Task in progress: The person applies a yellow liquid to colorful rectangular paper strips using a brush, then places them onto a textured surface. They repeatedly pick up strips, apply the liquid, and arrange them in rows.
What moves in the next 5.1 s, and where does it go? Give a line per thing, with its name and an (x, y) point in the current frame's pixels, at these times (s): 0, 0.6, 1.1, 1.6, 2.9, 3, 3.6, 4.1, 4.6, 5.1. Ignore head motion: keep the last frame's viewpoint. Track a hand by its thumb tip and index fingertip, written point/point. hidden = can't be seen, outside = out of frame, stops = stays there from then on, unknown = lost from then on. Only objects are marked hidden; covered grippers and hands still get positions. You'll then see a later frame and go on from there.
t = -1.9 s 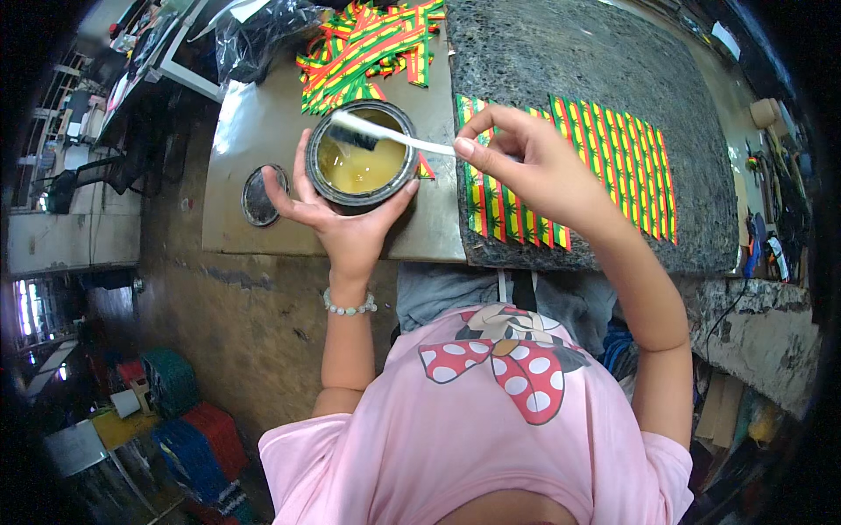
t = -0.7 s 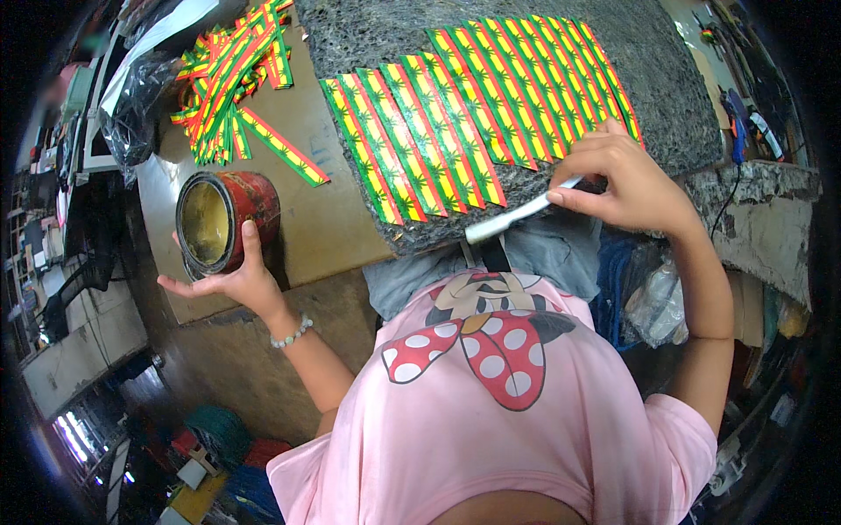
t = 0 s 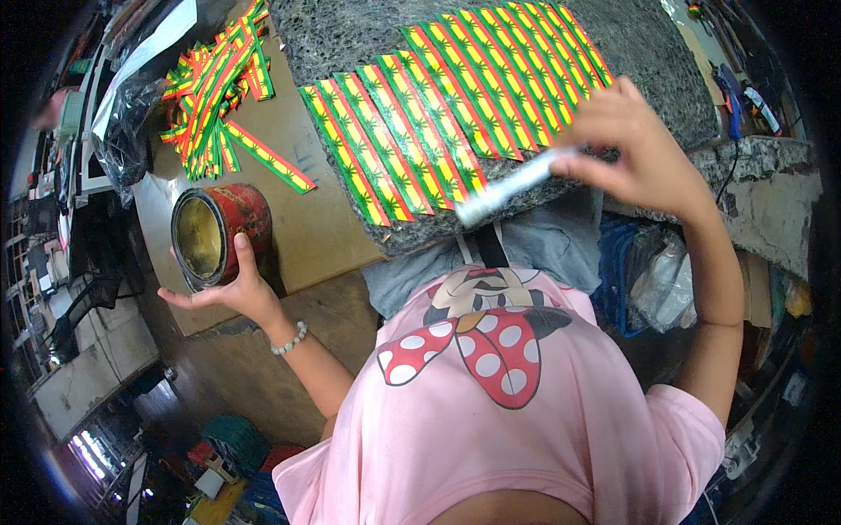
white toothbrush with black bristles: (518, 182) (517, 188) (507, 210) (488, 200) (461, 89) (454, 107) (475, 102) (487, 103) (434, 40) (495, 55)
left hand: (238, 230)/(158, 283) (244, 227)/(161, 282) (250, 223)/(165, 276) (246, 227)/(164, 279) (217, 259)/(174, 267) (217, 260)/(175, 266) (212, 269)/(183, 258) (206, 275)/(170, 280) (205, 279)/(170, 280) (271, 275)/(243, 271)
right hand: (560, 169)/(571, 154) (558, 175)/(551, 152) (559, 194)/(552, 183) (533, 183)/(533, 168) (494, 75)/(480, 80) (488, 90)/(476, 92) (496, 83)/(517, 82) (506, 81)/(528, 78) (463, 24)/(480, 13) (521, 49)/(529, 78)

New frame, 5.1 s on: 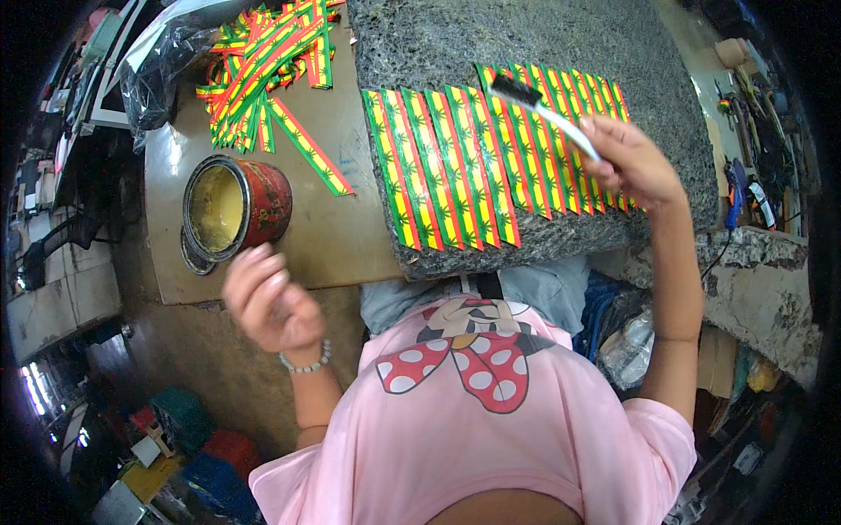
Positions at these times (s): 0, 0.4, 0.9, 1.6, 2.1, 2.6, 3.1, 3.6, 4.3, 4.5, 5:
white toothbrush with black bristles: (552, 117) (548, 137) (660, 130) (604, 123) (242, 136) (210, 202) stops
round can lid: (196, 255) (196, 255) (200, 235) (234, 194) (197, 200) stops
red, yellow and green strip: (310, 147) (310, 147) (310, 147) (310, 147) (310, 147) (310, 147) (310, 147) (296, 140) (543, 162) (707, 244) (623, 294)
left hand: (292, 269)/(268, 260) (305, 237)/(301, 225) (221, 241)/(167, 222) (262, 203)/(230, 153) (163, 266)/(132, 238) (394, 273)/(424, 279) (373, 249)/(376, 253) (320, 189)/(308, 188) (531, 189)/(521, 156) (637, 295)/(647, 269) (610, 269)/(610, 260)
right hand: (576, 118)/(573, 145) (589, 152)/(574, 176) (667, 166)/(651, 158) (617, 170)/(600, 160) (282, 176)/(267, 158) (349, 144)/(331, 91) (710, 194)/(714, 195) (706, 182)/(714, 186) (703, 191)/(702, 187) (681, 223)/(624, 211) (603, 319)/(610, 276)

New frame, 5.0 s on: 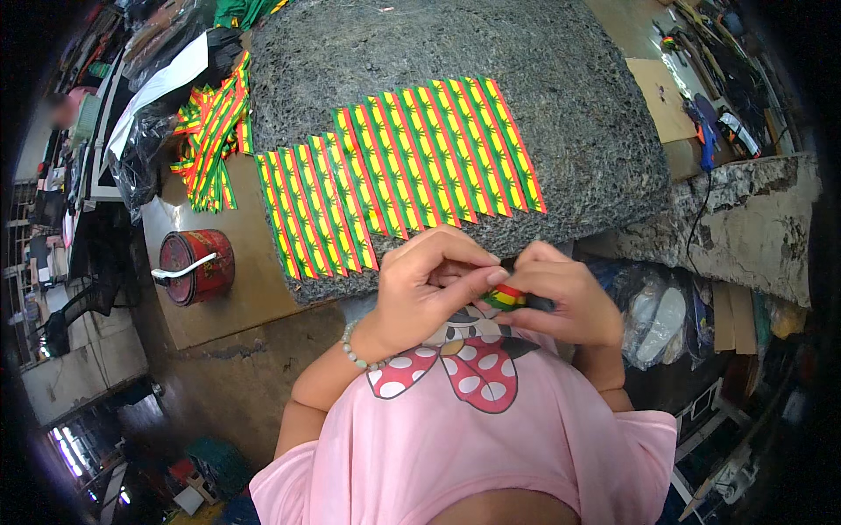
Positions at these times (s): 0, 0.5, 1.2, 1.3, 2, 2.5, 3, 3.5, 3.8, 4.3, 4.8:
red, yellow and green strip: (505, 297) (667, 152) (593, 163) (575, 193) (541, 152) (544, 153) (544, 154) (551, 151) stops
left hand: (482, 272)/(481, 263) (301, 294)/(291, 286) (477, 212)/(520, 252) (530, 166)/(566, 208) (518, 92)/(497, 81) (518, 99)/(500, 85) (517, 98)/(501, 84) (521, 107)/(530, 83) (525, 177)/(546, 161) (532, 197)/(541, 176) (535, 216)/(549, 197)
right hand: (516, 323)/(510, 277) (677, 158)/(670, 174) (619, 189)/(602, 183) (600, 233)/(588, 222) (573, 241)/(565, 212) (578, 250)/(569, 217) (577, 254)/(567, 221) (580, 255)/(571, 219) (582, 253)/(572, 219) (589, 249)/(577, 218) (593, 250)/(581, 216)

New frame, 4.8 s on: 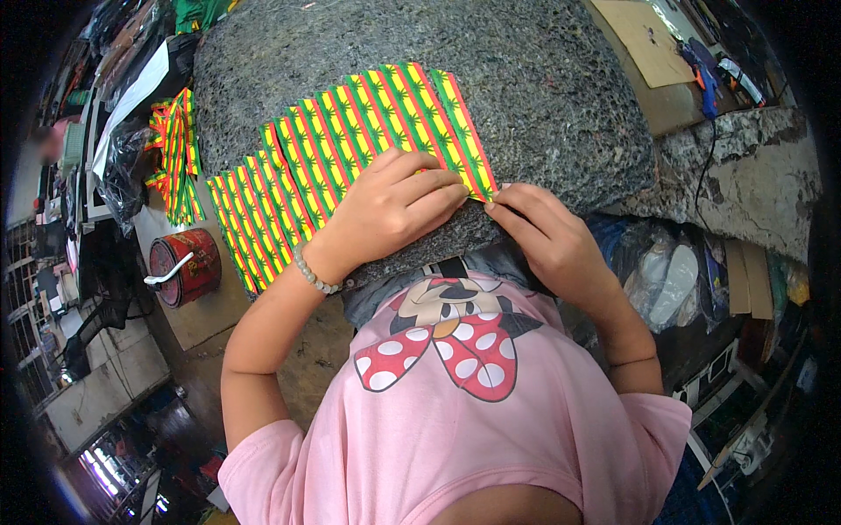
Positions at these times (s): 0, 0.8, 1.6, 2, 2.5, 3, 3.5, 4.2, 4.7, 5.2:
red, yellow and green strip: hidden hidden hidden hidden (188, 117) (130, 114) (158, 129) (108, 153) (554, 124) (480, 145)
left hand: (449, 209)/(459, 191) (449, 217)/(463, 199) (156, 281)/(157, 240) (161, 149)/(165, 129) (193, 116)/(188, 93) (90, 93)/(94, 82) (105, 122)/(105, 112) (58, 213)/(42, 186) (437, 216)/(437, 175) (448, 71)/(440, 75)

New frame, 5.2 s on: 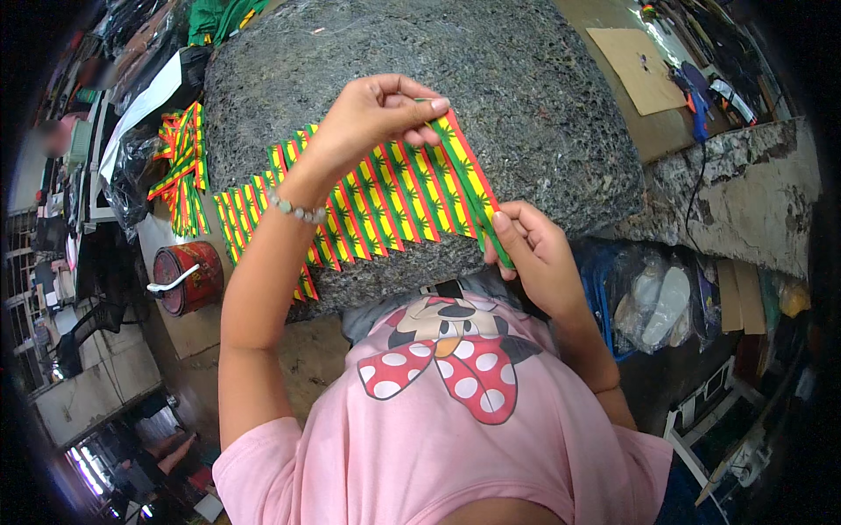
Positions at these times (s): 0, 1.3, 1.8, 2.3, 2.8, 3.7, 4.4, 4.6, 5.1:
red, yellow and green strip: (470, 173) (487, 166) (485, 165) (485, 167) (484, 167) (486, 168) (489, 174) stops
left hand: (443, 104)/(436, 108) (437, 104)/(424, 99) (446, 96)/(430, 90) (448, 97)/(432, 91) (449, 99)/(433, 93) (449, 100)/(435, 94) (190, 166)/(188, 143) (192, 170)/(185, 154) (236, 6)/outside
right hand: (495, 218)/(481, 222) (512, 228)/(517, 200) (512, 229)/(513, 201) stops

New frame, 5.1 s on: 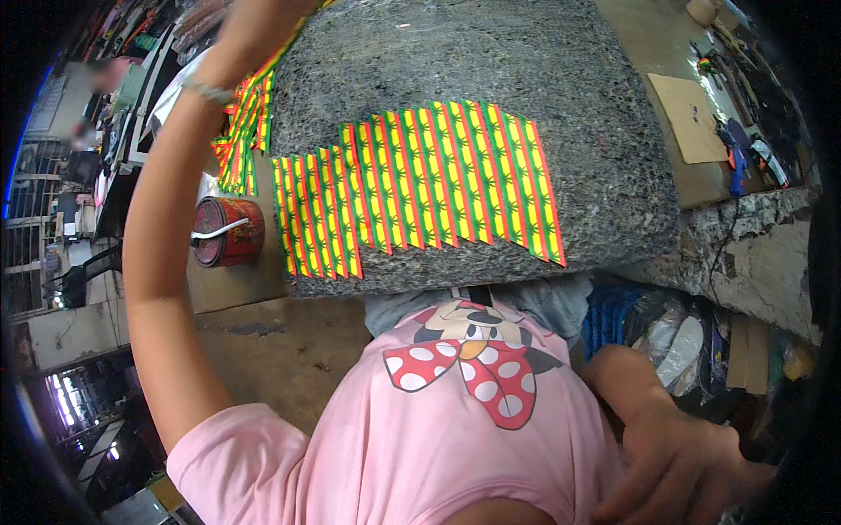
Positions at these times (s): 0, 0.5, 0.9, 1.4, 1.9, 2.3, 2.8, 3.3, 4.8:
red, yellow and green strip: (280, 55) (566, 119) (529, 75) (565, 85) (562, 86) (582, 57) (658, 126) (563, 163) (553, 185)
red, yellow and green strip: hidden (604, 129) (535, 72) (575, 96) (611, 123) (611, 123) (611, 123) (611, 123) (598, 118)
red, yellow and green strip: hidden (449, 50) (462, 32) hidden hidden hidden hidden hidden hidden
left hand: outside (547, 112)/(561, 91) (439, 36)/(439, 26) (344, 36)/(356, 14) (537, 71)/(546, 63) (549, 27)/(542, 32) (627, 90)/(617, 83) (553, 97)/(548, 80) (546, 63)/(547, 45)

